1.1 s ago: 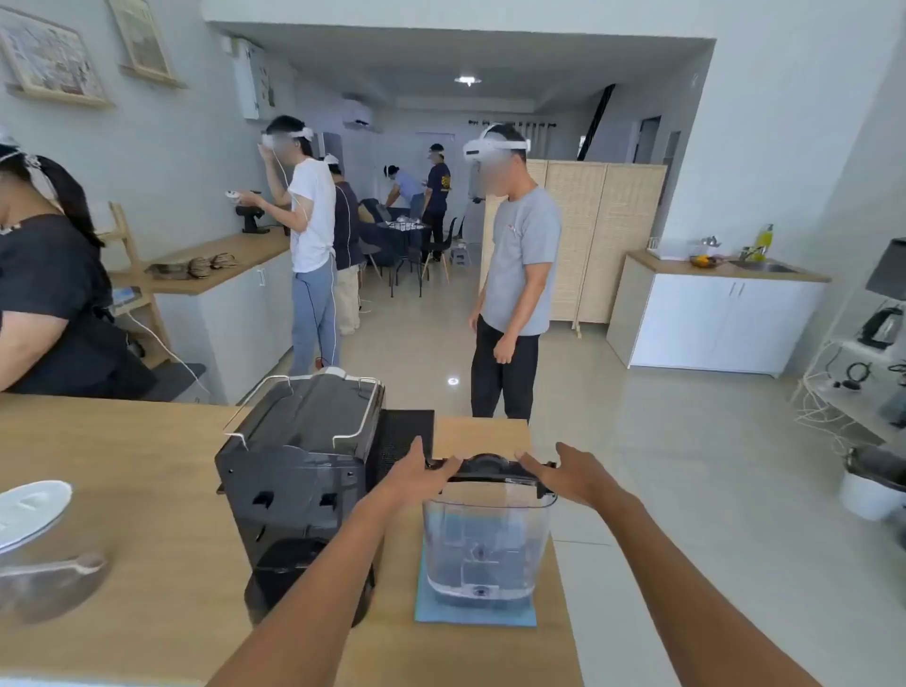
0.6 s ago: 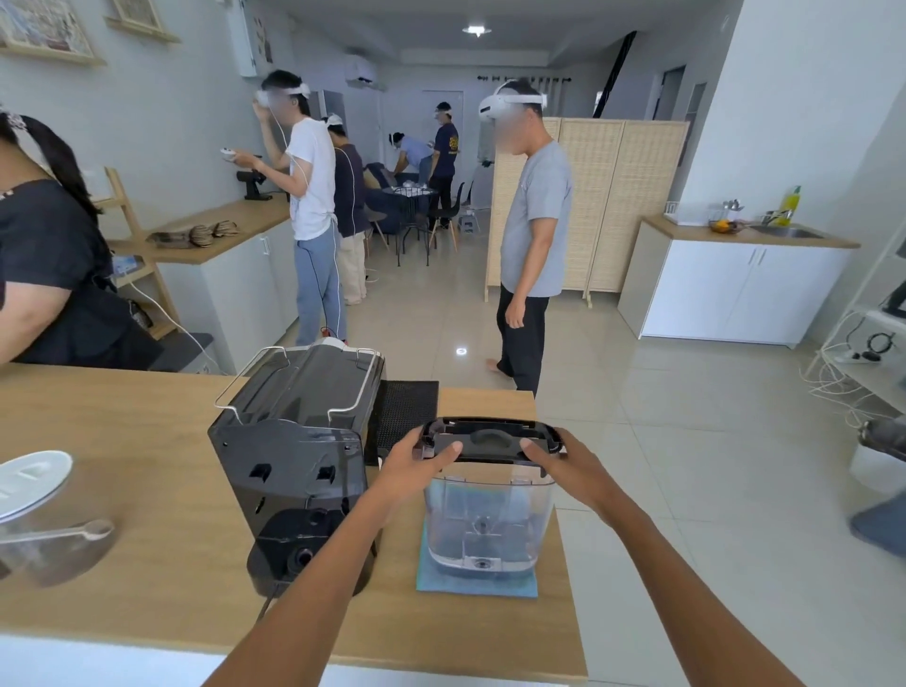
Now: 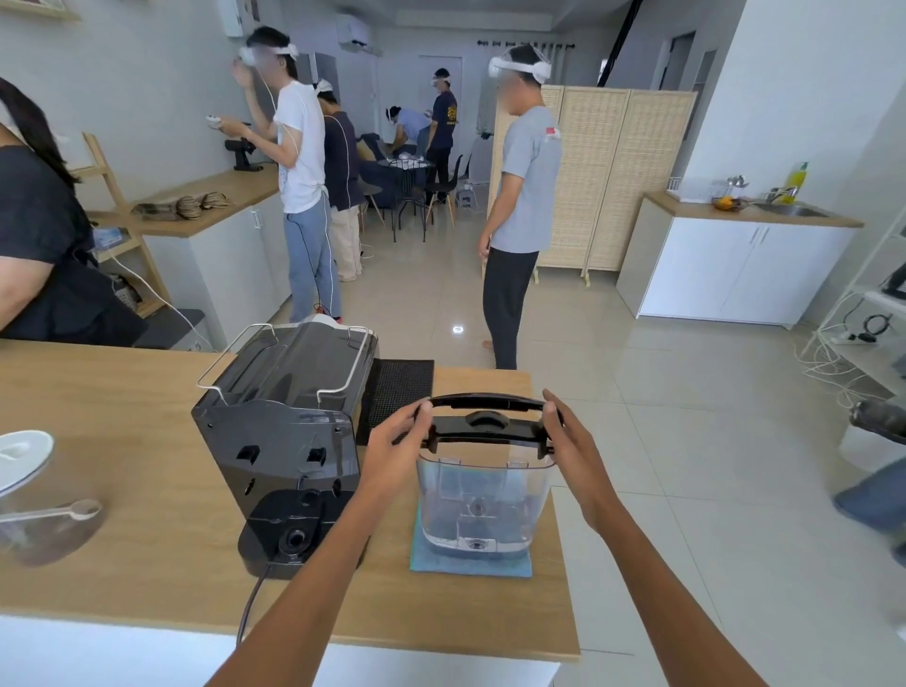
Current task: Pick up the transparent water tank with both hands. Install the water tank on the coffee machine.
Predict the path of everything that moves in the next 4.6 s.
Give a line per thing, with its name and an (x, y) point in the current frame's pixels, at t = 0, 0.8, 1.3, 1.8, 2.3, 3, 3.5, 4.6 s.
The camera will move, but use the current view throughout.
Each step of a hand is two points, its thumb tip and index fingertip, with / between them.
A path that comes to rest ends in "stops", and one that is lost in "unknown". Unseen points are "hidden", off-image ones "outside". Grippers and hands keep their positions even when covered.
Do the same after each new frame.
transparent water tank with black lid: (483, 484) (484, 485) (486, 481) (479, 471) (344, 496) (232, 472) (238, 467) (268, 482)
left hand: (435, 408)/(438, 401) (417, 417)/(423, 386) (441, 438)/(411, 403) (415, 433)/(372, 394) (275, 473)/(221, 422) (177, 434)/(141, 394) (203, 420)/(163, 385) (197, 476)/(194, 444)
right hand: (549, 404)/(543, 389) (548, 420)/(553, 396) (540, 446)/(553, 418) (543, 434)/(566, 401) (410, 458)/(438, 419) (287, 425)/(336, 396) (285, 420)/(336, 395) (312, 463)/(362, 432)

